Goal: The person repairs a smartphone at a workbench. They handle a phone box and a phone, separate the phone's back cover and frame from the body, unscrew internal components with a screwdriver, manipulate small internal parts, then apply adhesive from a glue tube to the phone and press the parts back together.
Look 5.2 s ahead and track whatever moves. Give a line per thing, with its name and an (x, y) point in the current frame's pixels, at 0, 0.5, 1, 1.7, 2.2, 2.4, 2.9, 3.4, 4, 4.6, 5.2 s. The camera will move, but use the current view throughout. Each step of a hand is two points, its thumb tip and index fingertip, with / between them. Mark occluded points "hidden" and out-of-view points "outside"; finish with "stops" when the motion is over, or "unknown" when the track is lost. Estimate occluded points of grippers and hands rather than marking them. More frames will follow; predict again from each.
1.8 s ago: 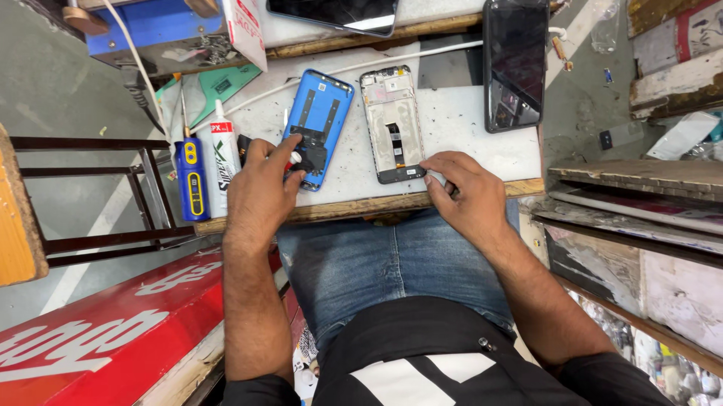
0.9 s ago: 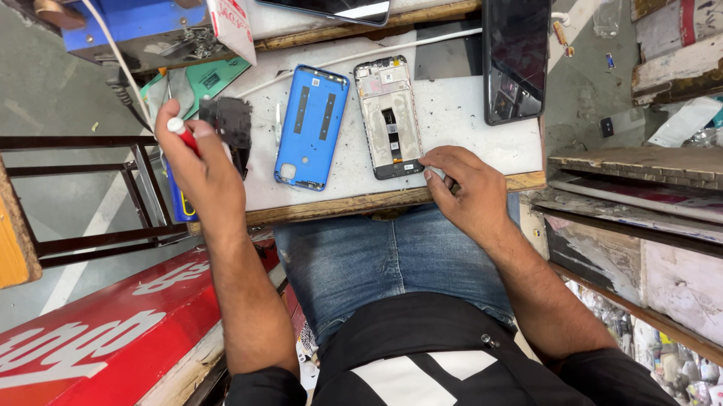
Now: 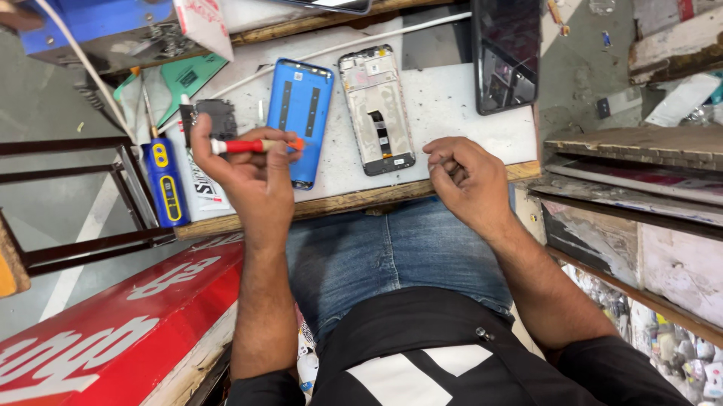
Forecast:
red precision screwdriver: (258, 145) (362, 148) (365, 143) (383, 154) (393, 156) (398, 157) (409, 159) hidden hidden hidden (346, 159)
left hand: (283, 140)/(219, 118) (377, 147)/(335, 112) (378, 144)/(339, 109) (396, 153)/(385, 129) (413, 166)/(442, 139) (413, 165)/(440, 137) (405, 159)/(429, 124) (411, 157)/(432, 124) (417, 168)/(443, 144) (417, 167)/(445, 144) (361, 156)/(336, 145)
right hand: (437, 166)/(432, 160) (438, 164)/(436, 164) (432, 165)/(433, 165) (434, 164)/(431, 160) (438, 165)/(433, 157) (439, 166)/(431, 153) (430, 170)/(418, 153) (434, 174)/(422, 163) (434, 177)/(429, 176) (435, 177)/(423, 167) (437, 175)/(420, 165)

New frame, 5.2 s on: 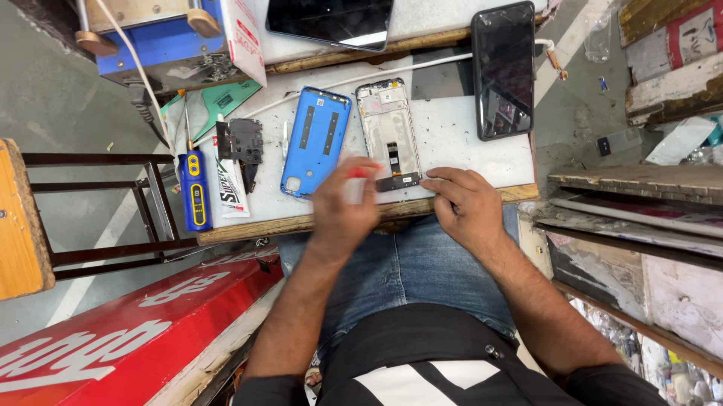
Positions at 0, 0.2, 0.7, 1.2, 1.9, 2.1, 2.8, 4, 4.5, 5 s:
red precision screwdriver: (360, 173) (279, 174) (289, 169) (379, 169) (386, 168) (386, 169) (390, 173) (438, 176) (437, 176) (391, 145)
left hand: (373, 172)/(352, 158) (295, 170)/(250, 157) (301, 168)/(259, 155) (388, 172)/(349, 138) (395, 173)/(362, 140) (395, 173)/(362, 141) (398, 178)/(367, 148) (439, 195)/(466, 170) (433, 192)/(463, 170) (430, 188)/(456, 163)
right hand: (442, 193)/(426, 183) (444, 186)/(430, 181) (446, 183)/(441, 183) (438, 181)/(432, 171) (435, 183)/(430, 172) (432, 188)/(425, 178) (441, 185)/(428, 172) (441, 187)/(438, 172) (438, 188)/(438, 169) (443, 188)/(441, 181)

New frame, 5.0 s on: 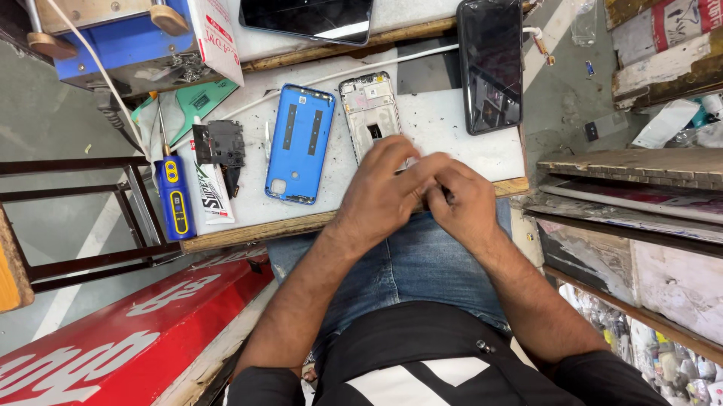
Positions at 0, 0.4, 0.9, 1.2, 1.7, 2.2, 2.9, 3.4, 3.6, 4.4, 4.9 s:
red precision screwdriver: (376, 145) (341, 122) (296, 94) (275, 124) (244, 144) (217, 189) (224, 183) (265, 119) (289, 96) (249, 151) (259, 162)
left hand: (420, 187)/(445, 162) (402, 176)/(413, 157) (306, 97)/(272, 71) (286, 123)/(245, 101) (256, 145)/(195, 128) (228, 183)/(220, 176) (247, 176)/(204, 171) (285, 116)/(229, 90) (308, 102)/(257, 71) (261, 158)/(249, 138) (324, 111)/(321, 105)
right hand: (433, 184)/(431, 177) (434, 180)/(425, 169) (436, 180)/(419, 167) stops

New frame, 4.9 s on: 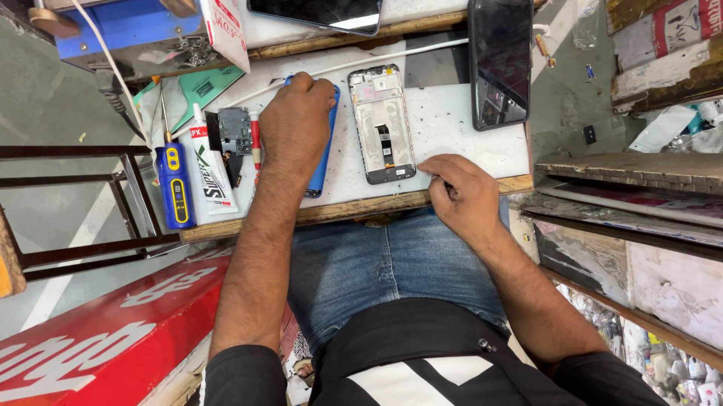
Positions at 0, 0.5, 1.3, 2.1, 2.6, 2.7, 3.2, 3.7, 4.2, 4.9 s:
black plastic inner phone cover: (230, 131) (230, 131) (234, 122) (364, 120) (379, 90) (382, 87) (383, 85) stops
white and red glue tube: (211, 169) (211, 169) (197, 155) (208, 166) stops
left hand: (331, 102)/(327, 96) (343, 173)/(341, 168) (260, 155)/(233, 127) (342, 119)/(343, 103) (367, 83)/(352, 77) (370, 82)/(355, 74) (371, 88)/(360, 73) (367, 92)/(359, 67) (362, 89)/(364, 65) (368, 86)/(366, 62)
right hand: (441, 175)/(424, 163) (439, 173)/(422, 163) (421, 182)/(407, 161) (391, 177)/(391, 140) (395, 177)/(395, 141) stops

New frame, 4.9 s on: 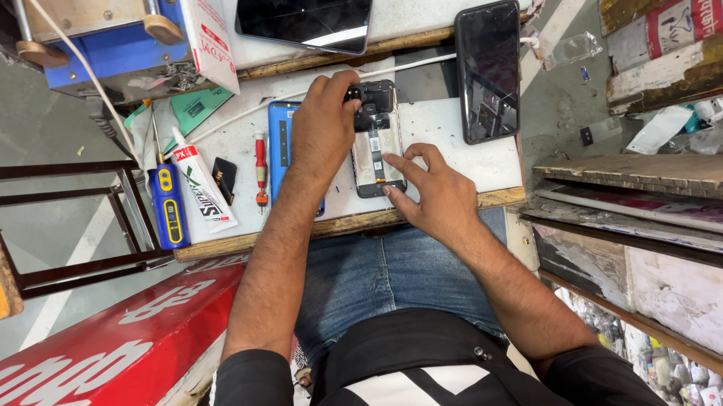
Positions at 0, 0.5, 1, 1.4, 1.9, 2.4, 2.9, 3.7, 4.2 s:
black plastic inner phone cover: (372, 105) (374, 102) (374, 105) (374, 105) (377, 107) (374, 107) (372, 102) (402, 130) (419, 137)
opened phone body: (377, 139) (377, 139) (377, 139) (377, 139) (377, 139) (377, 139) (377, 139) (398, 170) (411, 175)
left hand: (358, 103)/(355, 80) (362, 103)/(359, 84) (362, 105)/(355, 85) (356, 104)/(356, 84) (350, 110)/(354, 82) (368, 98)/(348, 78) (379, 75)/(363, 58) (259, 165)/(249, 149) (323, 192)/(314, 176)
right hand: (387, 192)/(389, 157) (387, 192)/(391, 157) (388, 192)/(391, 157) (388, 192)/(391, 158) (385, 143)/(398, 100) (379, 142)/(388, 97) (384, 137)/(390, 97) (406, 110)/(379, 86) (419, 129)/(404, 106)

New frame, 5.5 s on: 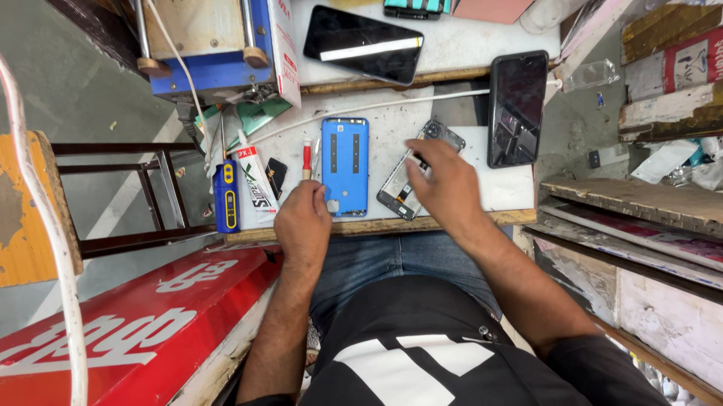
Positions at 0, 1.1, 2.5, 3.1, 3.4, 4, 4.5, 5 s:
blue phone back cover: (345, 167) (346, 179) (353, 186) (352, 186) (353, 186) (412, 186) (411, 181) (403, 186)
left hand: (321, 188)/(317, 187) (320, 191)/(314, 185) (325, 186)/(323, 182) (329, 185)/(324, 179) (329, 184)/(325, 180) (383, 190)/(383, 184) (393, 183)/(391, 179) (392, 183)/(388, 181)
right hand: (407, 161)/(411, 138) (368, 167)/(372, 144) (373, 180)/(378, 156) (373, 181)/(379, 156) (371, 182)/(377, 158) (425, 164)/(419, 126) (423, 151)/(415, 119) (416, 157)/(400, 139)

